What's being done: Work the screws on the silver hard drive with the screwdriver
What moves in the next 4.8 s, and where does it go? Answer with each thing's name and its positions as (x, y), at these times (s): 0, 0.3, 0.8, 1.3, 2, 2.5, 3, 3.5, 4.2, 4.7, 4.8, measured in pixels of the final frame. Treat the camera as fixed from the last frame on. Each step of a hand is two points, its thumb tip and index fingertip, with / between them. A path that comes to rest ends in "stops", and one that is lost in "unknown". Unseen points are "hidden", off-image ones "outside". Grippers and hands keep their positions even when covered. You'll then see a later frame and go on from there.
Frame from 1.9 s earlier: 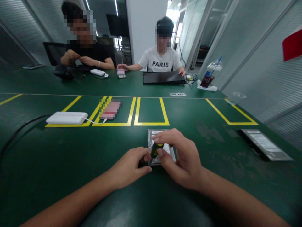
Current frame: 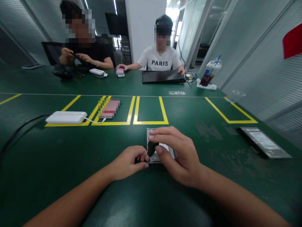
right hand: (160, 149)/(150, 141) (156, 152)/(151, 143) (158, 151)/(150, 143) (155, 153)/(152, 144) (151, 156)/(153, 145) (155, 153)/(153, 144) (158, 152)/(152, 142) (155, 154)/(152, 141) (158, 151)/(151, 140) stops

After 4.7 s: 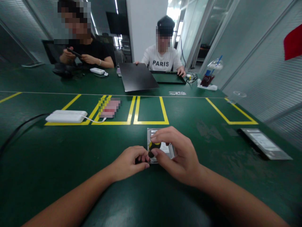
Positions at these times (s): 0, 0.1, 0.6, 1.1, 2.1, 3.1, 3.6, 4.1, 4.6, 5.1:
black and yellow screwdriver: (153, 149) (153, 149) (154, 145) (154, 146) (199, 139) (197, 142) stops
left hand: (147, 163)/(147, 163) (147, 164)/(147, 163) (148, 164)/(146, 163) (148, 165)/(147, 163) (149, 168)/(155, 154) (163, 169)/(167, 158) (161, 167)/(167, 158) stops
right hand: (157, 152)/(152, 143) (157, 152)/(152, 143) (154, 150)/(151, 134) (153, 148)/(152, 135) (203, 151)/(192, 145) (210, 153)/(203, 143) unknown

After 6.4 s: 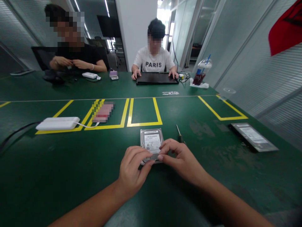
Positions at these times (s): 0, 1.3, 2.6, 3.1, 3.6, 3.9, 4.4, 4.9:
black and yellow screwdriver: (181, 137) (181, 137) (190, 127) (189, 128) (188, 127) (189, 128) (190, 129) (197, 142)
left hand: (151, 159)/(152, 157) (149, 155)/(152, 156) (159, 159)/(160, 160) (167, 160)/(168, 161) (167, 160)/(169, 162) (167, 160)/(170, 162) (166, 162)/(167, 159) (164, 167)/(167, 163)
right hand: (159, 157)/(161, 158) (172, 146)/(171, 144) (198, 127)/(198, 123) (197, 128)/(198, 124) (196, 128)/(196, 124) (197, 129)/(198, 125) (197, 129)/(199, 124) (204, 134)/(202, 129)

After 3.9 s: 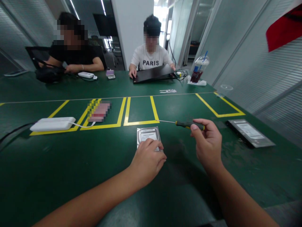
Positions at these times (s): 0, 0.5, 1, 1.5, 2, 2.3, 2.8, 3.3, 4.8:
black and yellow screwdriver: (183, 124) (184, 126) (189, 138) (183, 144) (182, 143) (182, 143) (180, 143) (175, 144) (174, 148)
left hand: (164, 158)/(166, 160) (162, 160)/(163, 157) (160, 165)/(164, 161) stops
right hand: (193, 125)/(193, 121) (192, 125)/(195, 121) (199, 131)/(197, 126) (182, 141)/(183, 133) (180, 141)/(182, 134) (180, 141)/(181, 133) (180, 143)/(180, 133) (175, 148)/(175, 133) (174, 150)/(175, 141)

